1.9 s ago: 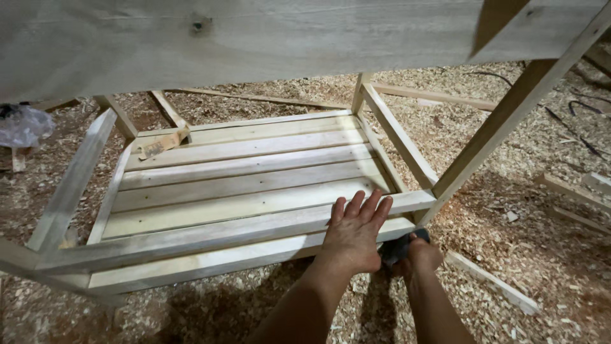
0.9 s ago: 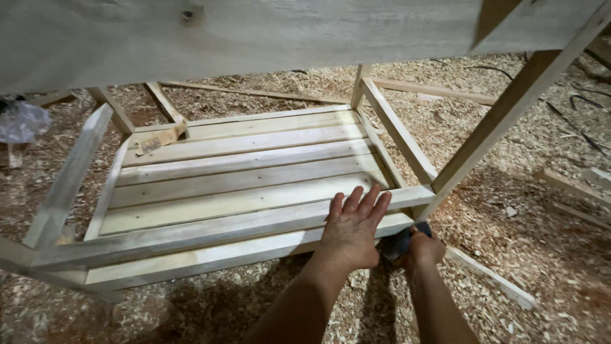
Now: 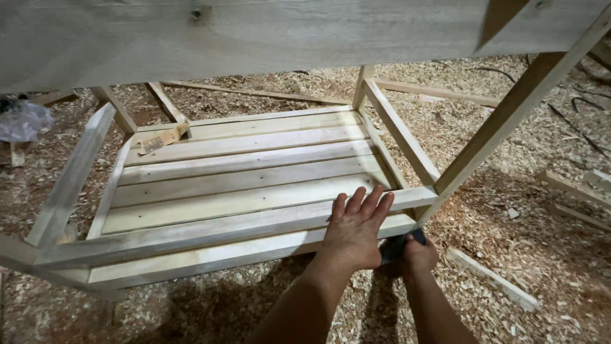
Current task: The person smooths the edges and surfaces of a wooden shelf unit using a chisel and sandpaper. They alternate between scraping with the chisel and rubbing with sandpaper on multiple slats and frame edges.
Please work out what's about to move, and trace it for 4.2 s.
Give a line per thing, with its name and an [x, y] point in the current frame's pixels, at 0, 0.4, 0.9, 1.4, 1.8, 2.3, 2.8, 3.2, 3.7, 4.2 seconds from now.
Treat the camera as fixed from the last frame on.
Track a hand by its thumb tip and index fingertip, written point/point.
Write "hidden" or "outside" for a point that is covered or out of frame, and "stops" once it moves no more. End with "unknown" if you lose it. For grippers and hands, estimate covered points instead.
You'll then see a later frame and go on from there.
sandpaper sheet, dark with tan backing: [400, 247] [396, 243] [402, 235] [405, 225] [406, 225] [405, 228] [404, 226] [391, 230] [389, 232] [394, 228]
left hand: [364, 254]/[389, 192] [365, 256]/[388, 195] [365, 253]/[389, 194] [366, 254]/[386, 195] [355, 241]/[390, 193] [362, 245]/[389, 194] [359, 245]/[391, 194] [375, 241]/[392, 191] [381, 233]/[392, 191] [375, 248]/[389, 195]
right hand: [407, 228]/[411, 225] [397, 233]/[403, 230] [410, 227]/[419, 223] [395, 226]/[402, 221] [402, 225]/[408, 219] [404, 226]/[413, 228] [403, 227]/[409, 225] [388, 228]/[372, 227] [374, 232]/[367, 230] [376, 233]/[379, 229]

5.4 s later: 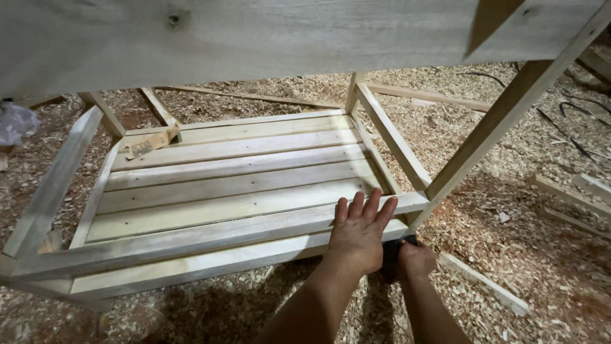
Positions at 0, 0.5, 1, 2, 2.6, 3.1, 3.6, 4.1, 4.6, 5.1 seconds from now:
left hand: [365, 246]/[393, 198] [362, 253]/[392, 198] [363, 253]/[393, 199] [364, 257]/[393, 197] [365, 252]/[394, 197] [374, 254]/[395, 195] [374, 253]/[395, 197] [376, 257]/[394, 198] [367, 255]/[395, 197] [367, 254]/[394, 196]
right hand: [403, 239]/[411, 241] [398, 238]/[405, 240] [403, 238]/[411, 239] [408, 230]/[413, 231] [407, 231]/[410, 232] [407, 228]/[411, 226] [404, 235]/[409, 234] [398, 236]/[402, 244] [406, 228]/[410, 227] [407, 231]/[408, 231]

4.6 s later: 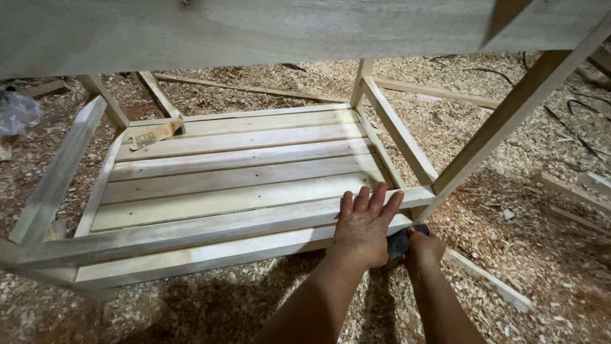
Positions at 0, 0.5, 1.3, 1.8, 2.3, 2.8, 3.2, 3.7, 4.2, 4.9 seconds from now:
sandpaper sheet, dark with tan backing: [403, 239] [403, 240] [404, 237] [404, 237] [404, 237] [403, 237] [401, 235] [407, 229] stops

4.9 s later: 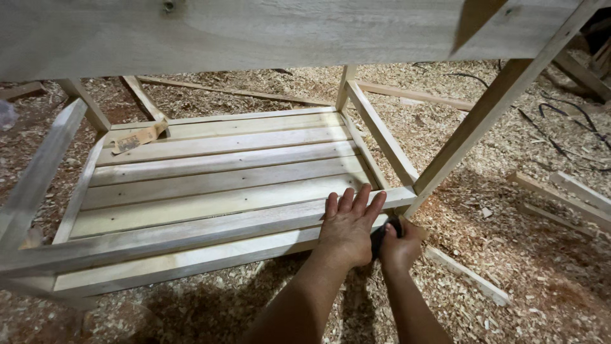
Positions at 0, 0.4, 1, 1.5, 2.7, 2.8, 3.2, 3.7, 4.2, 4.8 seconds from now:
sandpaper sheet, dark with tan backing: [391, 229] [401, 242] [412, 223] [427, 209] [431, 191] [443, 173] [439, 175] [449, 156] [456, 136] [462, 120]
left hand: [351, 247]/[382, 193] [357, 250]/[381, 194] [364, 256]/[383, 195] [360, 250]/[382, 193] [328, 256]/[356, 199] [327, 257]/[353, 199] [328, 258]/[354, 198] [331, 257]/[346, 200] [330, 254]/[340, 200] [339, 253]/[333, 198]
right hand: [389, 228]/[400, 221] [407, 231]/[416, 228] [415, 220]/[407, 213] [420, 211]/[414, 207] [429, 183]/[416, 185] [439, 167]/[426, 170] [431, 171]/[416, 176] [443, 154]/[443, 149] [451, 132]/[442, 134] [459, 113]/[451, 109]

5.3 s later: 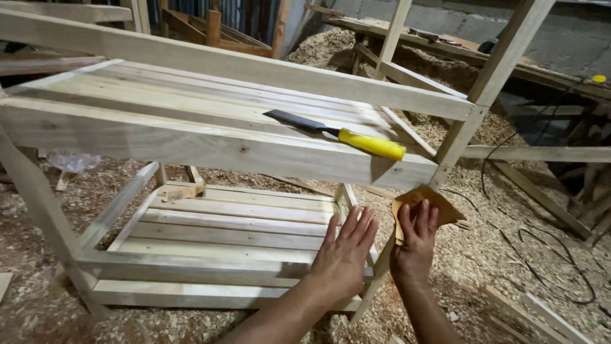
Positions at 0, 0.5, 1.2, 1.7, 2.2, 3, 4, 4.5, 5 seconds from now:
sandpaper sheet, dark with tan backing: [425, 207] [422, 215] [408, 238] [412, 223] [405, 233] [398, 245] [405, 238] [407, 231] [420, 262]
left hand: [344, 263]/[376, 216] [369, 222]/[393, 177] [371, 220]/[392, 179] [372, 213]/[394, 179] [381, 218]/[395, 178] [373, 220]/[391, 178] [365, 220]/[389, 179] [365, 220]/[389, 178] [365, 226]/[387, 180]
right hand: [404, 237]/[401, 205] [406, 240]/[395, 214] [388, 255]/[383, 246] [384, 244]/[388, 231] [371, 241]/[374, 230] [378, 265]/[375, 257] [396, 259]/[380, 241] [399, 255]/[385, 233] [401, 283]/[405, 259]

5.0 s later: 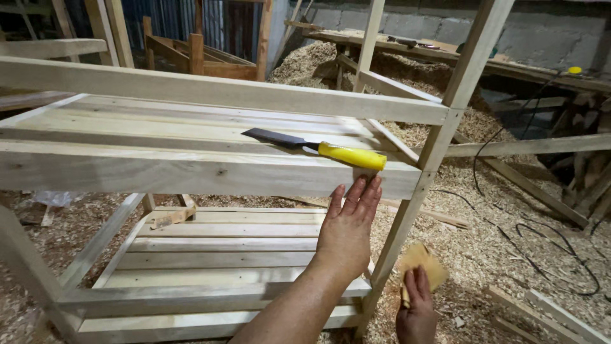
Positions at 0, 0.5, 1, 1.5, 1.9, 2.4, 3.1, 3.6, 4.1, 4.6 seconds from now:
sandpaper sheet, dark with tan backing: [420, 268] [427, 204] [432, 189] [441, 170] [449, 161] [450, 165] [451, 163] [452, 164] [438, 176] [394, 200]
left hand: [359, 236]/[376, 188] [361, 234]/[377, 189] [364, 237]/[377, 192] [366, 238]/[379, 193] [368, 243]/[377, 196] [368, 248]/[380, 194] [367, 253]/[378, 198] [367, 255]/[379, 199] [363, 254]/[376, 199] [296, 265]/[309, 213]
right hand: [403, 291]/[404, 266] [400, 219]/[414, 200] [406, 208]/[413, 193] [414, 184]/[423, 167] [410, 176]/[424, 155] [412, 190]/[421, 160] [413, 181]/[425, 160] [412, 180]/[425, 159] [396, 192]/[413, 170] [355, 221]/[366, 190]

